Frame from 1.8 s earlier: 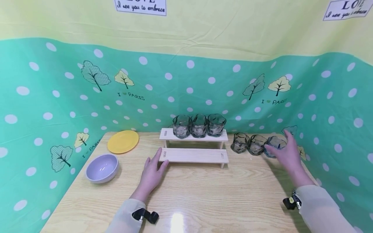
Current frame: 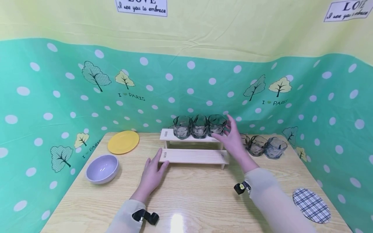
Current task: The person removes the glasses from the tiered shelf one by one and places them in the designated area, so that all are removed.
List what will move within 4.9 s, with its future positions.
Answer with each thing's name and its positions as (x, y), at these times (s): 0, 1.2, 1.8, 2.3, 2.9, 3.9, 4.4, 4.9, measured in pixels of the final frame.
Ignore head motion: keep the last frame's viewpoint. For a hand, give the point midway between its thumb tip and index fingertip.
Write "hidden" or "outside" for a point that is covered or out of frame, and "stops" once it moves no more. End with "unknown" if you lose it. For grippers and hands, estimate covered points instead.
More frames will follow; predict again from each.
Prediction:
smoky gray glass tumbler: (217, 126) (217, 126) (217, 126) (221, 128) (229, 134) (244, 146) (247, 150) (246, 155)
right hand: (219, 124) (216, 122) (215, 123) (219, 126) (226, 132) (242, 144) (245, 149) (244, 154)

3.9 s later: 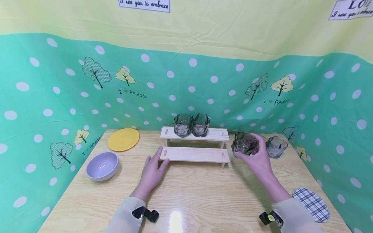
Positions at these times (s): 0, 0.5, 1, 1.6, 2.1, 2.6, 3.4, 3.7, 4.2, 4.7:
smoky gray glass tumbler: (245, 145) (248, 149) (247, 154) (245, 156) stops
right hand: (243, 143) (246, 148) (245, 153) (244, 156) (243, 156) (243, 155) (246, 149) (245, 145) (236, 141) (223, 135)

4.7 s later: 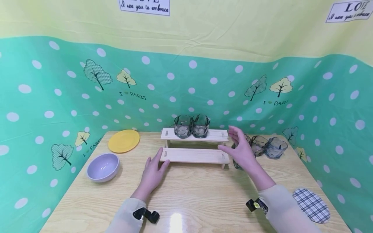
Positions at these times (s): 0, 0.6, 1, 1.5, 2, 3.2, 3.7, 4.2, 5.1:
smoky gray glass tumbler: (200, 126) (200, 126) (200, 126) (200, 126) (201, 126) (201, 126) (201, 126) (202, 127) (212, 136)
right hand: (223, 136) (212, 131) (207, 128) (202, 125) (199, 122) (198, 123) (198, 123) (198, 124) (209, 133)

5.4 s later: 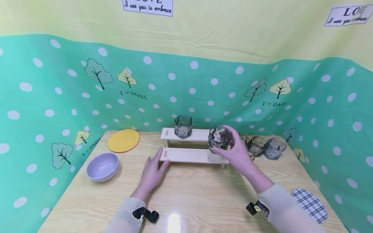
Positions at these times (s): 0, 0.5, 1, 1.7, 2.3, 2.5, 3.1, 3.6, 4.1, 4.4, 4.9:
smoky gray glass tumbler: (220, 139) (234, 143) (256, 143) (275, 151) (273, 158) (271, 160) (266, 161) (264, 161) stops
right hand: (216, 137) (232, 139) (256, 137) (276, 148) (273, 155) (271, 156) (266, 159) stops

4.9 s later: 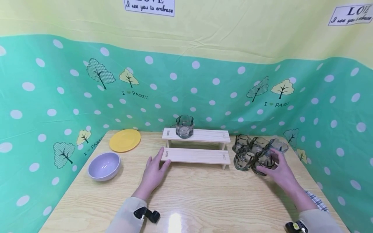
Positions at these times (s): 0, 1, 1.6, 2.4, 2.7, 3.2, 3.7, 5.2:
right hand: (265, 158) (248, 139) (223, 132) (202, 126) (195, 125) (187, 124) (183, 125) (183, 126)

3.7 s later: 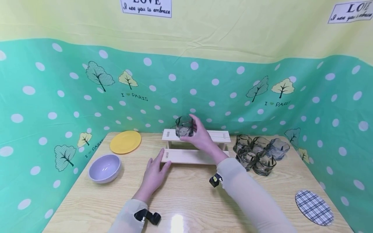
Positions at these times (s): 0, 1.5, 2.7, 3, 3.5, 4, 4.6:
smoky gray glass tumbler: (185, 127) (186, 127) (189, 126) (193, 126) (202, 128) (216, 132) (232, 139)
right hand: (183, 126) (183, 127) (186, 125) (190, 124) (200, 126) (214, 131) (231, 137)

